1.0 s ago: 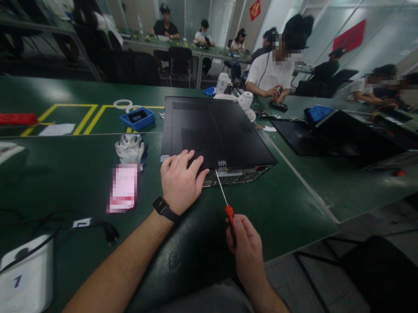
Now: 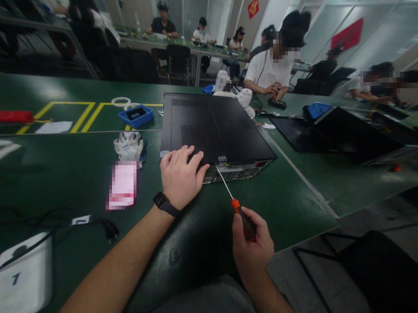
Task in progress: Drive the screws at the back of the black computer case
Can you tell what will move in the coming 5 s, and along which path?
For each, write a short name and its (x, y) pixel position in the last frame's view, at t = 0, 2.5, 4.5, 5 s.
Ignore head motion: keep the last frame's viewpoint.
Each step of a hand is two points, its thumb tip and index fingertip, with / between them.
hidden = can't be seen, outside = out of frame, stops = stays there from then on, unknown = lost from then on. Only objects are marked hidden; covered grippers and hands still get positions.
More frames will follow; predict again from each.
right hand: (236, 216)/(240, 209) (244, 222)/(254, 216) unknown

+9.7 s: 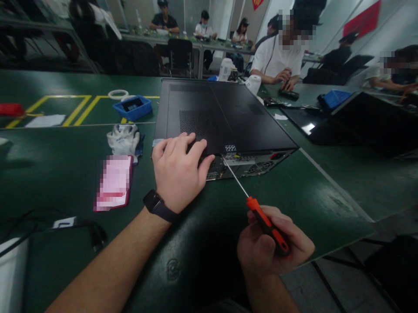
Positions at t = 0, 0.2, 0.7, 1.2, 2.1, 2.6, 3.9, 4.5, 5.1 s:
right hand: (261, 232)/(281, 222) (262, 226)/(279, 220) (263, 226)/(280, 219) (262, 223)/(278, 216) (263, 228)/(280, 220) (261, 228)/(278, 220) (270, 232)/(278, 218) (265, 230)/(279, 218) (268, 232)/(280, 219)

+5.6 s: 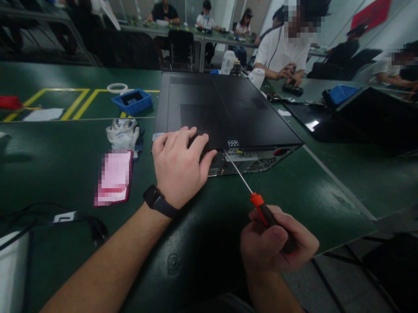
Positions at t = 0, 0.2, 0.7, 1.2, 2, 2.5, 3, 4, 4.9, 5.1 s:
right hand: (272, 226)/(283, 216) (264, 227)/(282, 217) (269, 229)/(283, 215) (270, 227)/(286, 215) (269, 223)/(286, 215) (267, 221)/(287, 215) unknown

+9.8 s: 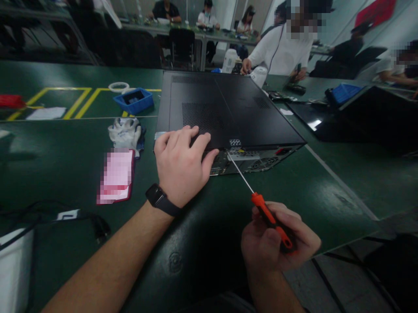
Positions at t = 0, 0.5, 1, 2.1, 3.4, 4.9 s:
right hand: (268, 226)/(286, 215) (265, 228)/(280, 213) (278, 232)/(286, 212) (278, 233)/(286, 214) (267, 230)/(285, 216) (268, 231)/(283, 217)

